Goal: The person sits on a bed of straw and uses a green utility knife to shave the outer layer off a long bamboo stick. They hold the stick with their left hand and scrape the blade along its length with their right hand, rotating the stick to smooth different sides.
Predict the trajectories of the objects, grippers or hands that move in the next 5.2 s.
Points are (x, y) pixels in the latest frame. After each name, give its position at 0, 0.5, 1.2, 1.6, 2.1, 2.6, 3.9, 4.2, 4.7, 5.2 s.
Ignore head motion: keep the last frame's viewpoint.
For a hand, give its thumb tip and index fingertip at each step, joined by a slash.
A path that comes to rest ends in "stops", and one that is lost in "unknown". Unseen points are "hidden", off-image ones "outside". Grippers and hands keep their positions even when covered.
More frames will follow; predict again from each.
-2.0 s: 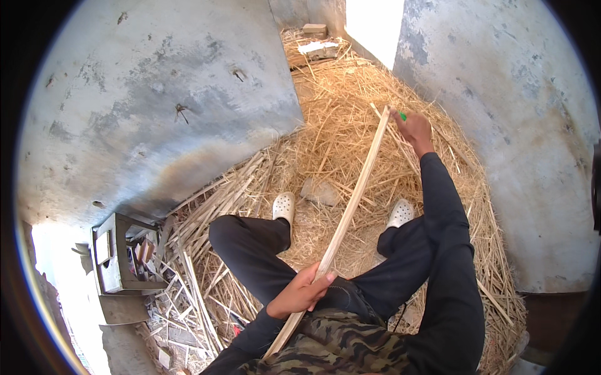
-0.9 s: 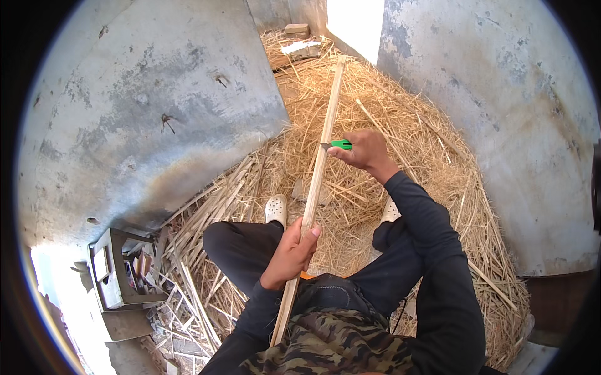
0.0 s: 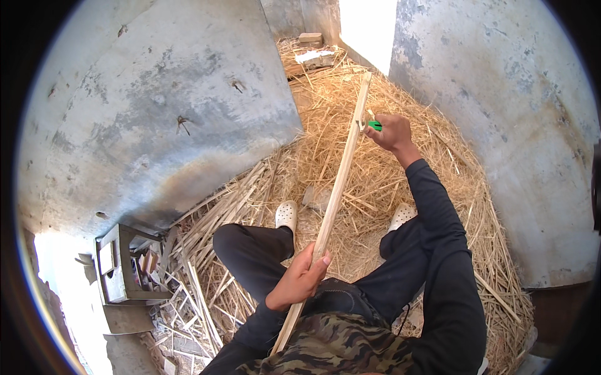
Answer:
long bamboo stick: (332, 212) (343, 224) (312, 193) (312, 192) (322, 204) (307, 200) (328, 211) (342, 228) (327, 217) (329, 219)
green utility knife: (374, 125) (395, 115) (364, 146) (332, 186) (355, 133) (325, 189) (364, 127) (395, 116) (363, 140) (367, 131)
left hand: (330, 258)/(330, 261) (335, 282)/(332, 287) (315, 216)/(316, 223) (322, 202)/(325, 193) (332, 218)/(331, 222) (317, 209)/(318, 198) (339, 228)/(336, 231) (341, 259)/(340, 263) (329, 245)/(331, 247) (329, 251)/(329, 254)
right hand: (362, 125)/(382, 129) (388, 115)/(405, 127) (352, 150)/(377, 159) (322, 199)/(349, 186) (341, 137)/(366, 147) (315, 203)/(340, 187) (354, 129)/(376, 138) (383, 113)/(403, 130) (349, 144)/(369, 150) (353, 136)/(377, 144)

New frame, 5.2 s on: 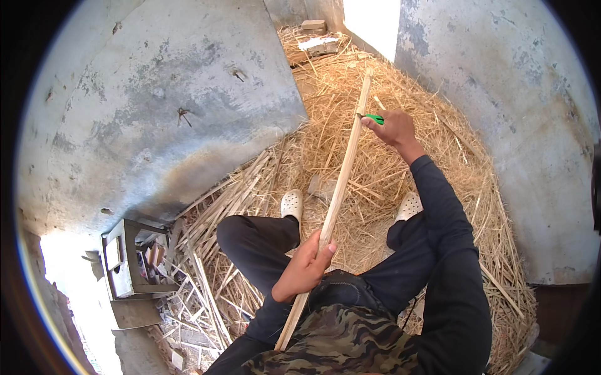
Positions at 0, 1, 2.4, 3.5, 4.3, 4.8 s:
green utility knife: (374, 118) (378, 118) (410, 100) (436, 103) (392, 103) (379, 118)
left hand: (334, 244)/(334, 246) (336, 256)/(330, 259) (319, 280)/(319, 281) (312, 295)/(309, 300) (323, 271)/(334, 272) (328, 271)/(325, 271)
right hand: (359, 124)/(383, 132) (366, 120)/(388, 129) (401, 95)/(409, 108) (436, 99)/(437, 119) (376, 102)/(383, 119) (365, 122)/(391, 131)

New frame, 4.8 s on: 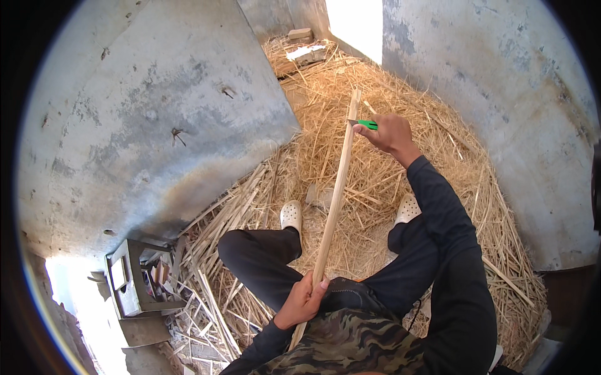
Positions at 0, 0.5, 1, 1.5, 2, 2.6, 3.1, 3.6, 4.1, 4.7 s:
long bamboo stick: (332, 220) (331, 219) (335, 222) (333, 225) (317, 212) (334, 226) (335, 240) (310, 240) (333, 224) (338, 231)
green utility knife: (367, 124) (364, 130) (367, 128) (374, 123) (387, 113) (370, 122) (378, 137) (423, 130) (368, 136) (379, 127)
left hand: (327, 279)/(324, 280) (327, 284)/(325, 283) (330, 286)/(326, 285) (326, 280)/(326, 284) (314, 275)/(316, 282) (324, 288)/(324, 292) (322, 293)/(325, 300) (305, 293)/(309, 300) (320, 282)/(323, 290) (327, 287)/(329, 294)
right hand: (353, 130)/(381, 135) (351, 135)/(376, 139) (356, 131)/(380, 131) (368, 126)/(389, 126) (382, 112)/(392, 119) (364, 129)/(383, 124) (370, 145)/(388, 133) (417, 122)/(426, 129) (364, 139)/(379, 140) (376, 133)/(393, 129)

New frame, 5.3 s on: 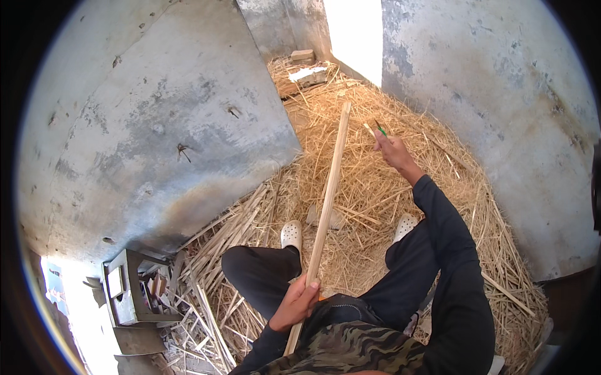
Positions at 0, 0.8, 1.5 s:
green utility knife: (381, 130) (372, 155) (354, 169)
left hand: (317, 281)/(318, 289) (328, 266)/(334, 253) (327, 252)/(326, 237)
right hand: (376, 133)/(379, 151) (356, 161)/(367, 171) (337, 185)/(365, 183)

